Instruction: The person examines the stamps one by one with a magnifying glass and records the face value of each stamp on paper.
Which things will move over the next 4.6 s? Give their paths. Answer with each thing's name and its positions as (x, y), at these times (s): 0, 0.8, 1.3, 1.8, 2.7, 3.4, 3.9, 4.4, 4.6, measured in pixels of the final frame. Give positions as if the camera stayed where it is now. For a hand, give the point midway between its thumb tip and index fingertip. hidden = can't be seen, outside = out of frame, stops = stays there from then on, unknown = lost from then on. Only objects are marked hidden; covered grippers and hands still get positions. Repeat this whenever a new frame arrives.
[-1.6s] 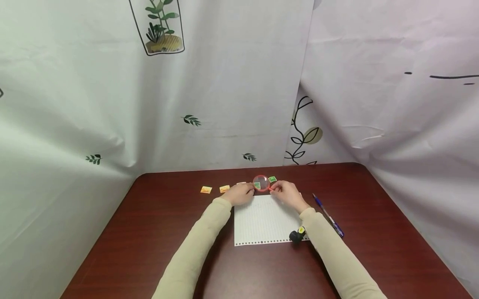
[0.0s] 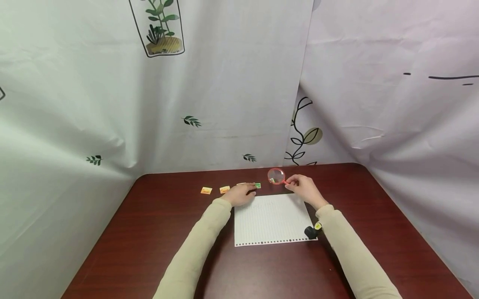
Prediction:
red magnifying glass: (277, 176) (305, 177) (322, 183) stops
blue ballpoint pen: (326, 214) (326, 214) (326, 214) (326, 214) (326, 214) (329, 220) (313, 221) (300, 212) (299, 210)
left hand: (253, 191) (254, 194) (254, 194) (254, 194) (252, 195) (245, 203) (241, 210) stops
right hand: (285, 187) (316, 188) (331, 195) (334, 199) (328, 197) (317, 202) (315, 204) stops

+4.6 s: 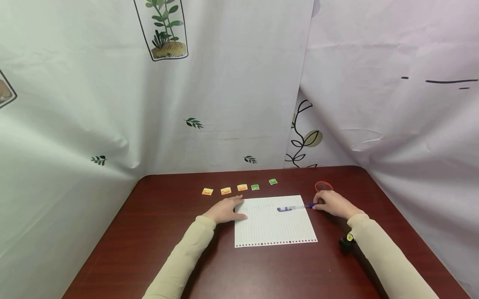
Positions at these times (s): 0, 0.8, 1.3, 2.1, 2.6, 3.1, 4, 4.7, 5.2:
blue ballpoint pen: (297, 208) (302, 174) (310, 164) (305, 180) (295, 184) stops
right hand: (313, 209) (311, 193) (307, 183) (290, 192) (281, 198) stops

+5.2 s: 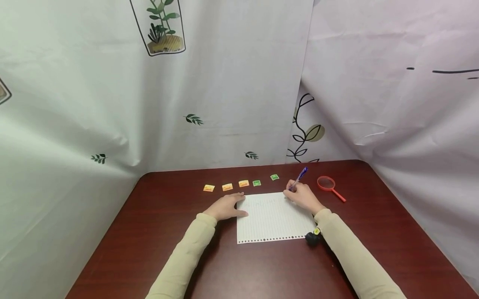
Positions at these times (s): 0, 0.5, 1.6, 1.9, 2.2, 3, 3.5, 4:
blue ballpoint pen: (296, 181) (297, 182) (296, 183) (297, 183) (298, 182) (307, 183) (312, 187) (316, 199)
right hand: (284, 194) (283, 196) (283, 196) (283, 197) (285, 196) (292, 191) (297, 191) (303, 194)

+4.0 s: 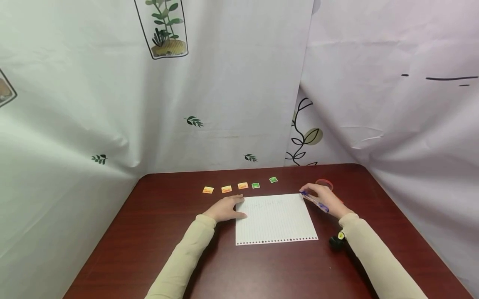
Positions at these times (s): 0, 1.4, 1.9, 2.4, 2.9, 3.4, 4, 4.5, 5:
blue ballpoint pen: (314, 201) (318, 219) (318, 220) (318, 219) (314, 217) stops
right hand: (301, 196) (310, 205) (310, 205) (311, 205) (314, 199) (334, 198) stops

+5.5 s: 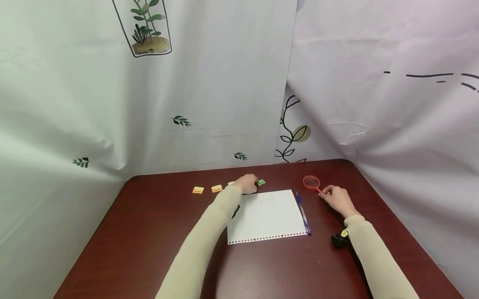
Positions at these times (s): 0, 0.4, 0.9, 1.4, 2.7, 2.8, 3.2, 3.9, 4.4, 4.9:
red magnifying glass: (311, 182) (311, 182) (311, 182) (297, 176) (262, 187) (262, 187) (263, 186) (274, 178) (297, 173) (314, 179)
right hand: (321, 197) (321, 196) (321, 197) (308, 190) (274, 197) (274, 197) (275, 196) (286, 190) (309, 187) (326, 192)

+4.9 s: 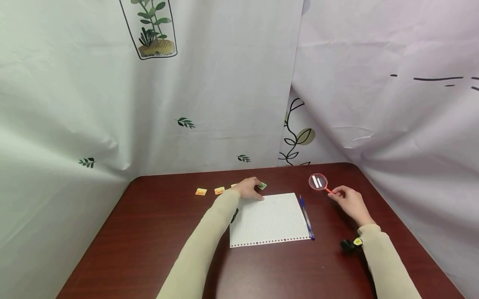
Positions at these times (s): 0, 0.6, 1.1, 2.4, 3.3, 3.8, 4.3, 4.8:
red magnifying glass: (318, 182) (322, 188) stops
blue ballpoint pen: (307, 218) (307, 218) (307, 218) (307, 218) (312, 219) (300, 221) (291, 208) (300, 185)
left hand: (260, 194) (260, 194) (260, 194) (251, 201) (243, 223) stops
right hand: (331, 196) (335, 203) (334, 205) (313, 203) (304, 206) (302, 209) (304, 211) (306, 200)

